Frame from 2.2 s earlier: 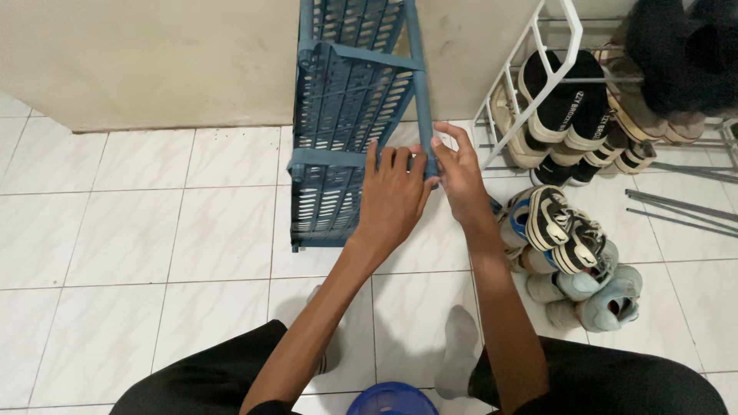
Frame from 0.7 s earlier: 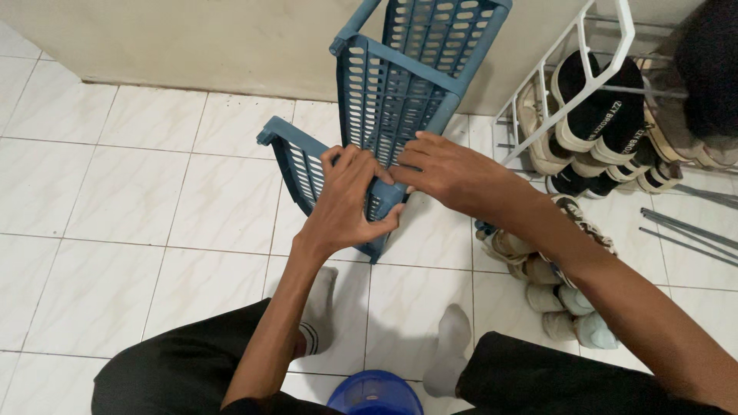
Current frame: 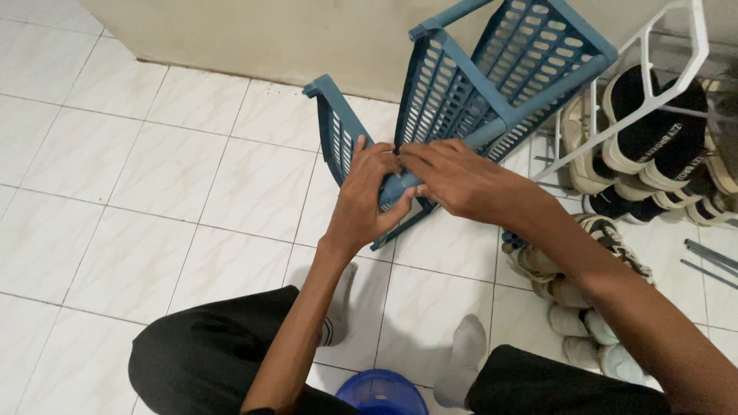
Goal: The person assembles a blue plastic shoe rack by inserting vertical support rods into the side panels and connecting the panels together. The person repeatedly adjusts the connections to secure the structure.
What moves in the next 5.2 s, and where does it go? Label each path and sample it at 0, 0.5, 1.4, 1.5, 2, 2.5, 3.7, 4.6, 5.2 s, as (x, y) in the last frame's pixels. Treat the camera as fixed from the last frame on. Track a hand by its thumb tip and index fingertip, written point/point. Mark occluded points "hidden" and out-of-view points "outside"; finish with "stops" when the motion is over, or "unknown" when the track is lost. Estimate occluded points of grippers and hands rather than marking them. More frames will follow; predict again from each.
blue plastic shoe rack frame: (479, 98) (480, 93) (480, 95) (482, 94) (478, 94) (478, 103) (488, 88) (493, 92) (492, 95)
blue perforated shelf panel: (344, 148) (339, 143) (342, 142) (341, 142) (339, 143) (339, 145) (344, 136) (349, 139) (360, 154)
left hand: (412, 190)/(400, 168) (409, 199)/(395, 180) (404, 199)/(396, 176) (408, 197)/(398, 175) (409, 198)/(401, 176) (409, 196)/(396, 178) (418, 191)/(402, 163) (434, 191)/(414, 155) (478, 160)/(479, 132)
right hand: (415, 196)/(405, 160) (411, 200)/(408, 179) (416, 194)/(417, 175) (417, 191)/(421, 175) (411, 201)/(416, 173) (415, 195)/(414, 177) (421, 178)/(425, 147) (430, 176)/(439, 140) (490, 149)/(500, 114)

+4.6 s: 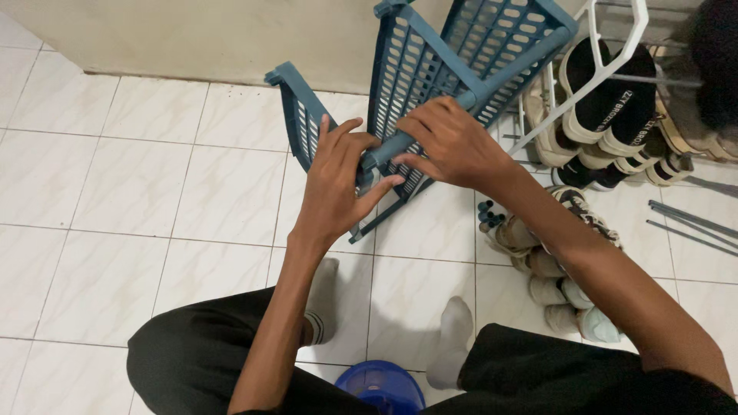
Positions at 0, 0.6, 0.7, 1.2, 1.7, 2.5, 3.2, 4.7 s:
blue plastic shoe rack frame: (447, 71) (442, 76) (441, 76) (437, 77) (435, 79) stops
blue perforated shelf panel: (307, 136) (307, 153) stops
blue plastic support rod: (417, 130) (403, 139) (404, 140) (402, 144) stops
left hand: (401, 180)/(376, 145) (443, 143)/(440, 114) (443, 132)/(448, 112) (459, 117)/(443, 116) (464, 118)/(440, 122) (455, 112)/(447, 101) (462, 117)/(452, 103) (438, 129)/(448, 103)
right hand: (397, 165)/(401, 127) (455, 131)/(459, 94) (464, 127)/(469, 87) (465, 124)/(470, 86) (462, 122)/(470, 87) (466, 129)/(472, 85) (465, 129)/(469, 88) (467, 126)/(468, 90)

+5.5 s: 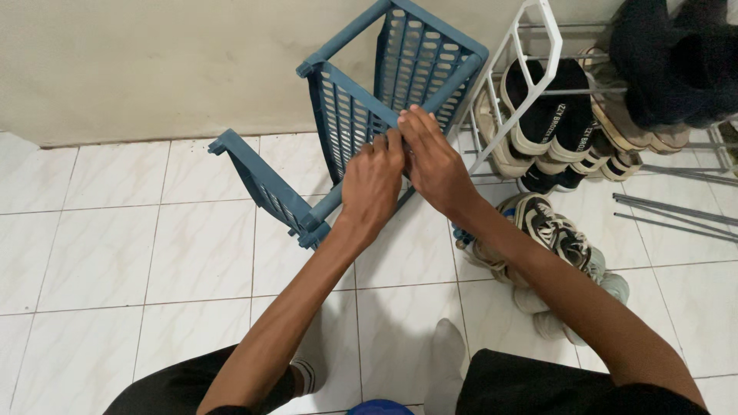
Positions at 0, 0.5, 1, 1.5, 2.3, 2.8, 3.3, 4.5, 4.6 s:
blue plastic shoe rack frame: (378, 106) (376, 107) (379, 113) (404, 111) stops
blue plastic support rod: (351, 187) (344, 186) (336, 181) (442, 166) (470, 183) (461, 194) (457, 203) (471, 199) (471, 199)
left hand: (391, 157)/(392, 144) (398, 150)/(382, 148) (400, 155)/(381, 154) (485, 161)/(477, 154) (462, 188)/(470, 178) (450, 199)/(460, 191) (446, 207)/(453, 202) (432, 191)/(436, 181) (427, 194)/(429, 179)
right hand: (406, 151)/(402, 117) (402, 157)/(400, 122) (403, 158)/(402, 122) (494, 158)/(505, 123) (482, 203)/(479, 183) (469, 205)/(467, 200) (467, 214)/(465, 208) (441, 184)/(440, 178) (433, 184)/(433, 174)

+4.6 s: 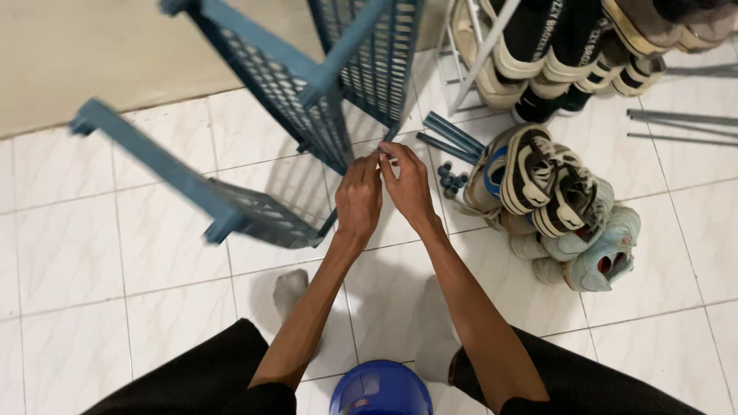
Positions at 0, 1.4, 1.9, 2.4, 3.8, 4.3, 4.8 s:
blue plastic shoe rack frame: (337, 63) (316, 71) (301, 113) (309, 126) (332, 157) (318, 141) (317, 136)
blue perforated shelf panel: (225, 198) (196, 184) (180, 169) (209, 167) (263, 200) (248, 176) (242, 170)
left hand: (375, 172)/(375, 153) (259, 241)/(252, 240) (209, 212)/(200, 205) (210, 188)/(204, 180) (246, 199)/(238, 199) (242, 187)/(211, 172) (299, 227)/(285, 212)
right hand: (383, 157)/(381, 143) (327, 166)/(334, 157) (306, 168)/(311, 149) (295, 168)/(304, 147) (310, 187)/(323, 178) (309, 198)/(313, 158) (317, 203)/(326, 186)

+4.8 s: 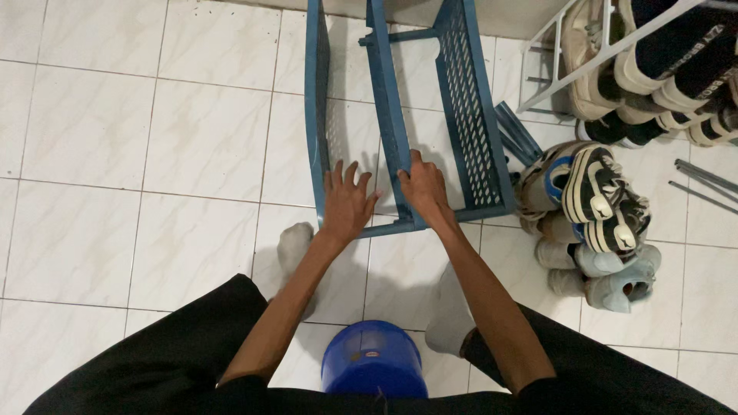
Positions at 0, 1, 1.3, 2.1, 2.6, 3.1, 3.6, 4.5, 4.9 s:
blue plastic shoe rack frame: (432, 110) (369, 112) (359, 116) (356, 89) (349, 71) (358, 74) stops
blue perforated shelf panel: (318, 115) (304, 188) (304, 208) (305, 196) stops
left hand: (378, 193)/(367, 174) (316, 197)/(306, 175) (343, 192)/(341, 165) (428, 168)/(446, 153) (440, 161)/(455, 131) (440, 157)/(460, 127) (449, 157)/(462, 127) (449, 181)/(451, 142) (452, 229)/(443, 175)
right hand: (401, 175)/(411, 161) (402, 179)/(396, 157) (409, 178)/(396, 156) (458, 160)/(470, 134) (447, 152)/(439, 158) (450, 154)/(444, 158) (455, 149)/(445, 157) (452, 149)/(444, 154) (446, 148)/(442, 160)

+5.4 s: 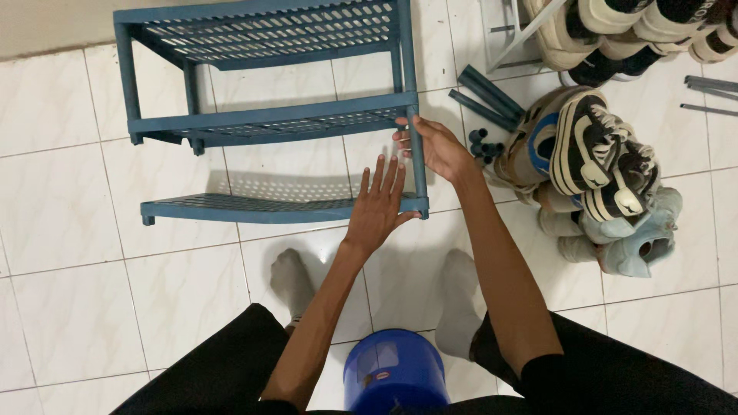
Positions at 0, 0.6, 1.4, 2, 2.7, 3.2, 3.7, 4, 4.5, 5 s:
blue perforated shelf panel: (284, 210) (283, 211) (282, 212) (275, 204) (281, 202) (280, 197) (281, 191) (288, 199) (267, 184) (314, 77)
left hand: (420, 216)/(400, 165) (421, 217)/(400, 165) (421, 217)/(401, 168) (413, 212)/(411, 194) (417, 224)/(415, 205) (396, 218)/(396, 198) (331, 210)/(338, 205) (332, 216)/(340, 209) (348, 222)/(353, 201) (389, 214)/(391, 198)
right hand: (419, 118)/(402, 126) (403, 121)/(412, 126) (404, 129)/(408, 139) (414, 177)/(414, 174) (414, 164)/(423, 164) (407, 176)/(417, 157) (354, 221)/(357, 207) (361, 222)/(360, 214) (385, 221)/(378, 204) (491, 189)/(495, 168)

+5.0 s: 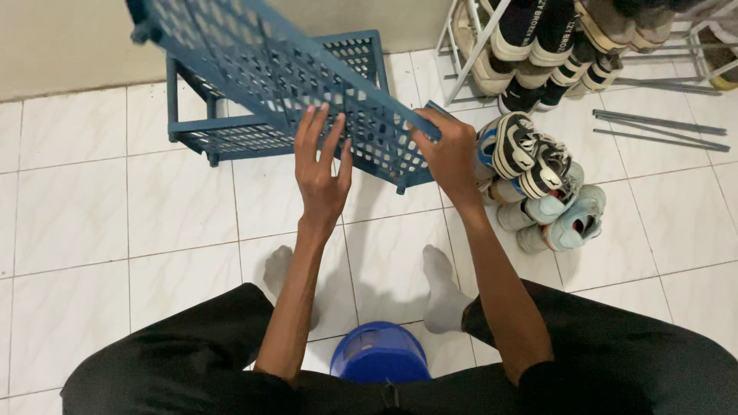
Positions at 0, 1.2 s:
blue perforated shelf panel: (302, 83) (485, 32)
left hand: (346, 142)/(343, 116) (377, 71)/(380, 62)
right hand: (415, 130)/(416, 115) (464, 117)/(468, 114)

